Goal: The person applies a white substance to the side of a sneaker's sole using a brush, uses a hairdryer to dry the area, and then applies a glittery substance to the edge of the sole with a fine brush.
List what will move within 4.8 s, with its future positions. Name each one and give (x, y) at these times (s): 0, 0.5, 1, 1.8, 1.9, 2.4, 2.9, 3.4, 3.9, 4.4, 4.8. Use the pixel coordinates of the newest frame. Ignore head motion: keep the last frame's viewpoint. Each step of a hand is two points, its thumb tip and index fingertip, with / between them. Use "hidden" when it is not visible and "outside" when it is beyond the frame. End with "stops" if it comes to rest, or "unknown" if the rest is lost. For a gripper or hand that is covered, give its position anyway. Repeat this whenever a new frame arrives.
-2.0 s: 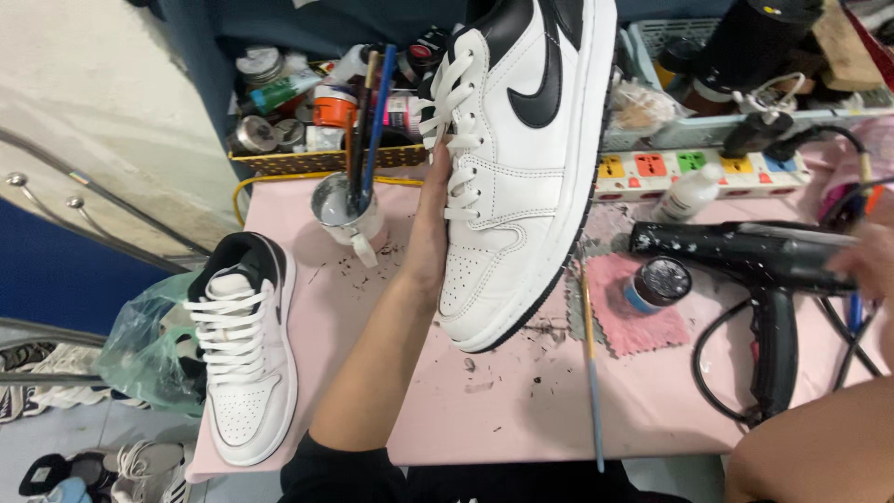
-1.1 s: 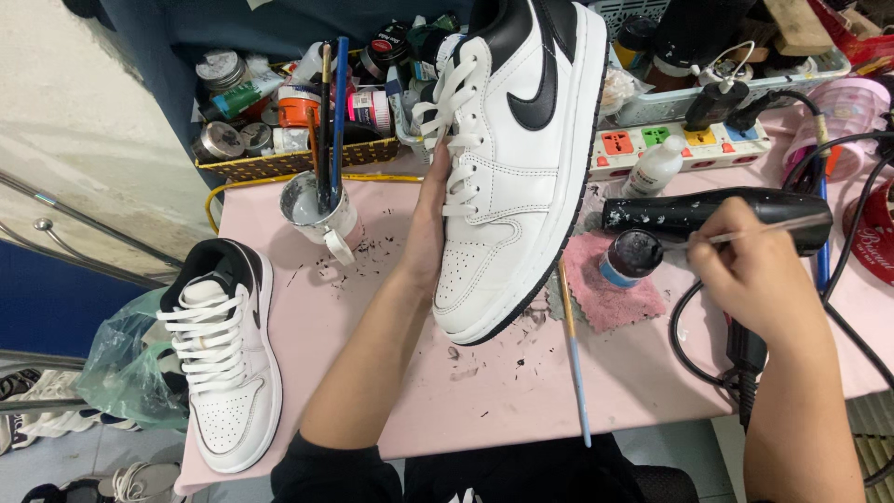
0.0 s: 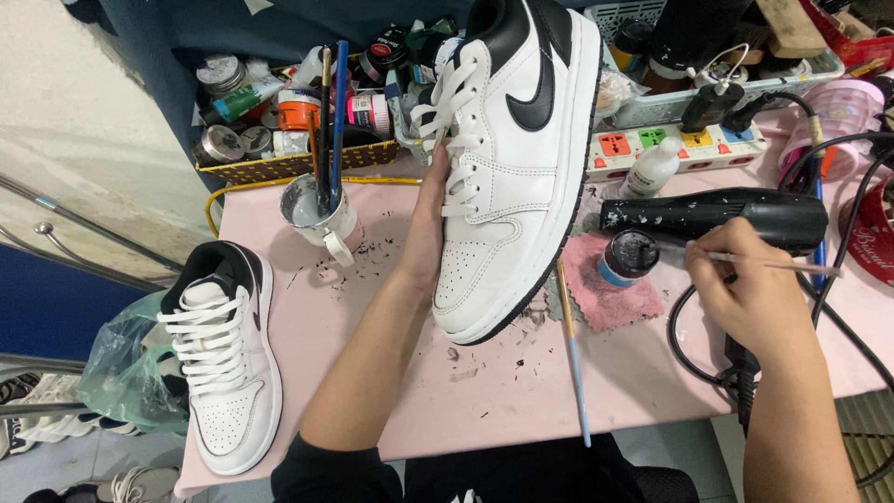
white and black sneaker: (508, 161) (512, 166) (477, 148) (470, 150) (471, 150) (473, 148) (471, 149) (471, 152) (473, 153) hidden hidden
paint-stained flat brush: (747, 260) (763, 254) (743, 291) (617, 332) (623, 332) (614, 328) (607, 347) (619, 335) (647, 326) (650, 329) (663, 321)
left hand: (440, 145)/(502, 140) (436, 146)/(509, 141) (387, 138)/(437, 111) (364, 141)/(414, 113) stops
right hand: (691, 259)/(704, 253) (767, 249)/(776, 255) (779, 327)/(755, 321) (644, 339)/(673, 349) (648, 327)/(671, 345) (627, 342)/(654, 347) (626, 350)/(645, 349) (640, 344)/(649, 340) (687, 325)/(681, 335) (701, 345)/(689, 344) (721, 346)/(710, 336)

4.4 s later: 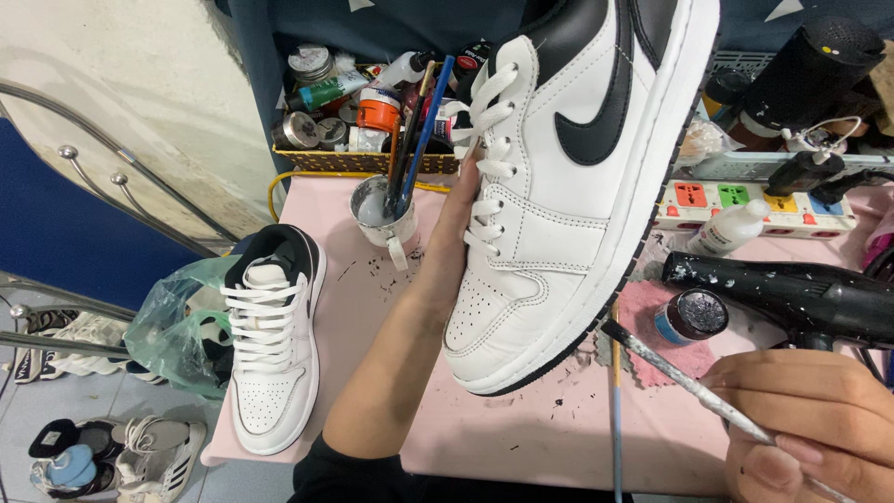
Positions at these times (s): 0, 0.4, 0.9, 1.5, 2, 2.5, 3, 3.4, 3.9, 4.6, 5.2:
paint-stained flat brush: (719, 405) (739, 402) (773, 395) (779, 391) (721, 412) (698, 422) (688, 423) (679, 422) (676, 420) (691, 423) (680, 423)
right hand: (783, 438)/(759, 430) (810, 447)/(788, 429) (822, 407)/(775, 399) (822, 400)/(762, 384) (796, 462)/(781, 442) (733, 438)/(764, 443) (717, 457)/(735, 440) (712, 459)/(721, 434) (706, 444)/(708, 414) (717, 446)/(735, 438) (709, 460)/(746, 449)

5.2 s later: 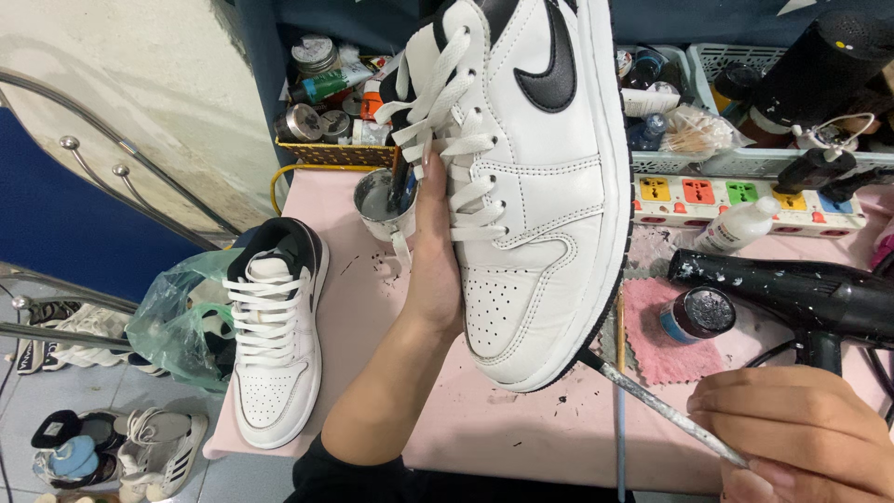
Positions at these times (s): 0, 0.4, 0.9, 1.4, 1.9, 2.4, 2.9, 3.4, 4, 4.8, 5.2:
left hand: (424, 165)/(469, 133) (427, 162)/(484, 131) (424, 163)/(478, 129) (423, 163)/(474, 129) (415, 169)/(459, 132) (417, 174)/(462, 137) (417, 175)/(455, 134) (417, 172)/(457, 133) (418, 174)/(448, 132) (418, 172)/(458, 135) (415, 176)/(436, 132)
right hand: (714, 459)/(753, 449) (717, 449)/(733, 435) (720, 456)/(741, 448) (710, 447)/(722, 429) (717, 448)/(748, 454) (707, 451)/(744, 453) (713, 444)/(755, 455) (721, 438)/(752, 446) (722, 438)/(749, 457) (718, 432)/(751, 451) (707, 441)/(738, 449)

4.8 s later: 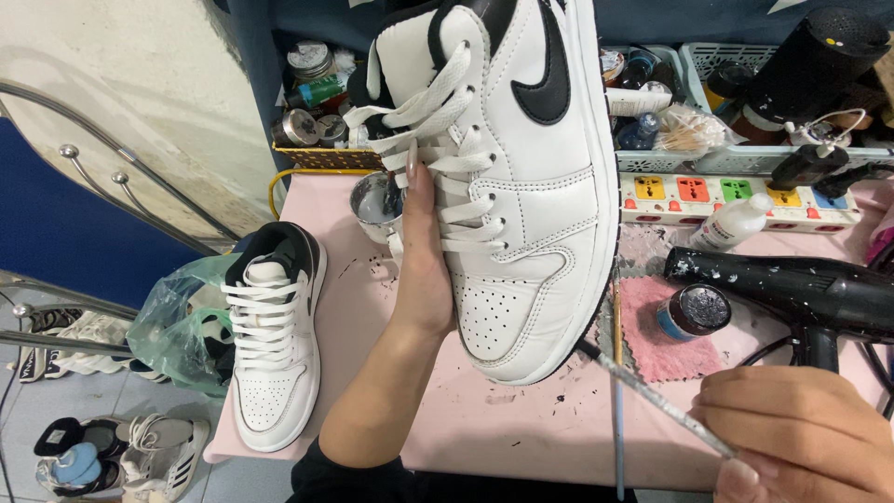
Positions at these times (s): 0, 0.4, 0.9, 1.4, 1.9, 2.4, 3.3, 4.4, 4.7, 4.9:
white and black sneaker: (511, 184) (511, 184) (512, 187) (516, 189) (522, 192) (524, 195) (585, 215) (549, 248) stops
paint-stained flat brush: (682, 416) (681, 417) (707, 414) (733, 421) (764, 420) (807, 407) outside outside stops
black hairdryer: (796, 295) (796, 295) (796, 295) (796, 295) (796, 295) (796, 295) (796, 295) outside (876, 374) (875, 398)
left hand: (413, 175)/(453, 138) (410, 179)/(431, 135) (412, 179)/(438, 135) (414, 182)/(442, 139) (421, 178)/(452, 139) (426, 176)/(456, 139) (520, 183)/(584, 187) (498, 234)/(562, 227) (498, 232)/(559, 221) (498, 232)/(557, 218)
right hand: (714, 433)/(747, 451) (703, 442)/(734, 450) (737, 423)/(757, 451) (752, 416)/(763, 453) (784, 385)/(757, 425) (791, 373)/(783, 408) (683, 382)/(677, 366) (856, 409)/(891, 404) (852, 451)/(889, 433) (844, 456)/(891, 432)

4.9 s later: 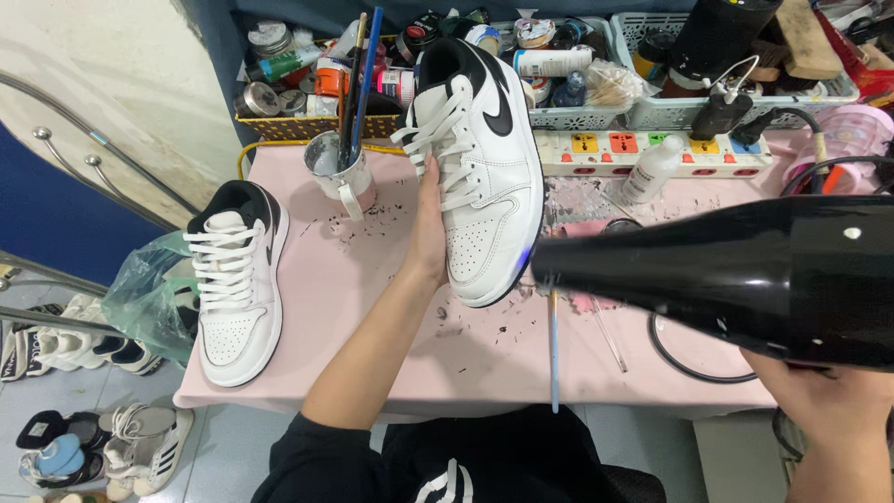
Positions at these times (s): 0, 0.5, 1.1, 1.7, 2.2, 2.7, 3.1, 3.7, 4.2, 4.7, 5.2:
white and black sneaker: (478, 172) (480, 172) (486, 176) (488, 184) (487, 185) (498, 192) (498, 188) (551, 182) (585, 205) (551, 205) (539, 201)
black hairdryer: (761, 279) (758, 297) (751, 307) (764, 291) (799, 215) (767, 294) (802, 215) (742, 226) (736, 236) stops
left hand: (429, 158)/(487, 152) (432, 158)/(490, 155) (434, 159)/(489, 157) (433, 165)/(493, 164) (429, 166)/(491, 167) (438, 171)/(494, 167) (440, 168)/(498, 168) (484, 157)/(530, 162) (513, 169)/(539, 167) (496, 163)/(541, 181) (488, 158)/(556, 172)
right hand: (740, 333)/(772, 304) (742, 351)/(778, 315) (754, 356)/(789, 319) (751, 333)/(787, 316) (773, 289)/(797, 297) (741, 344)/(780, 307) (788, 310)/(821, 306) (727, 269)/(771, 259) (658, 327)/(681, 302) (564, 336)/(577, 297) (524, 313)/(586, 266)

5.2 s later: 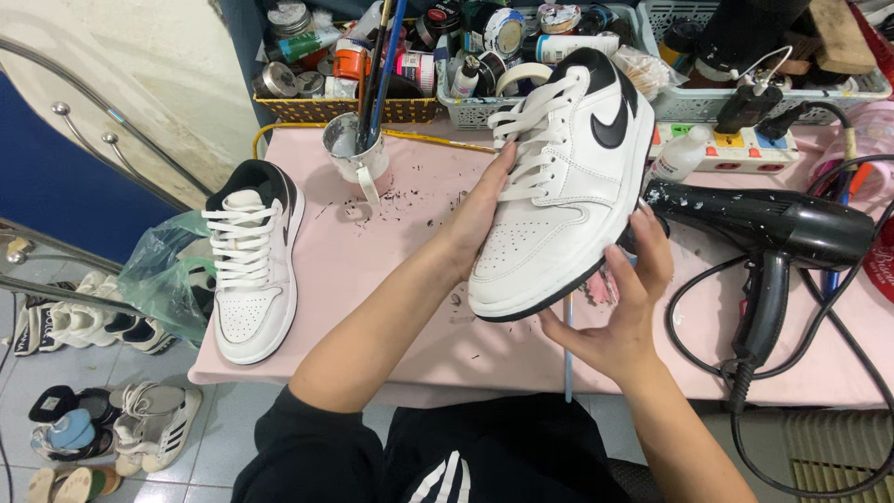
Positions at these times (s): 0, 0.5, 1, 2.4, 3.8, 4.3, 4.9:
white and black sneaker: (566, 186) (552, 176) (542, 167) (529, 154) (563, 162) (548, 191) (510, 98)
left hand: (515, 141)/(584, 158) (496, 136)/(568, 147) (474, 158)/(514, 146) (530, 175)/(463, 136) (450, 221)/(444, 169) (474, 207)/(523, 203) (444, 80)/(523, 75)
right hand: (544, 300)/(614, 251) (514, 300)/(651, 239) (528, 336)/(674, 203) (659, 239)/(612, 189) (584, 289)/(526, 220) (601, 318)/(542, 254) (636, 237)/(637, 207)

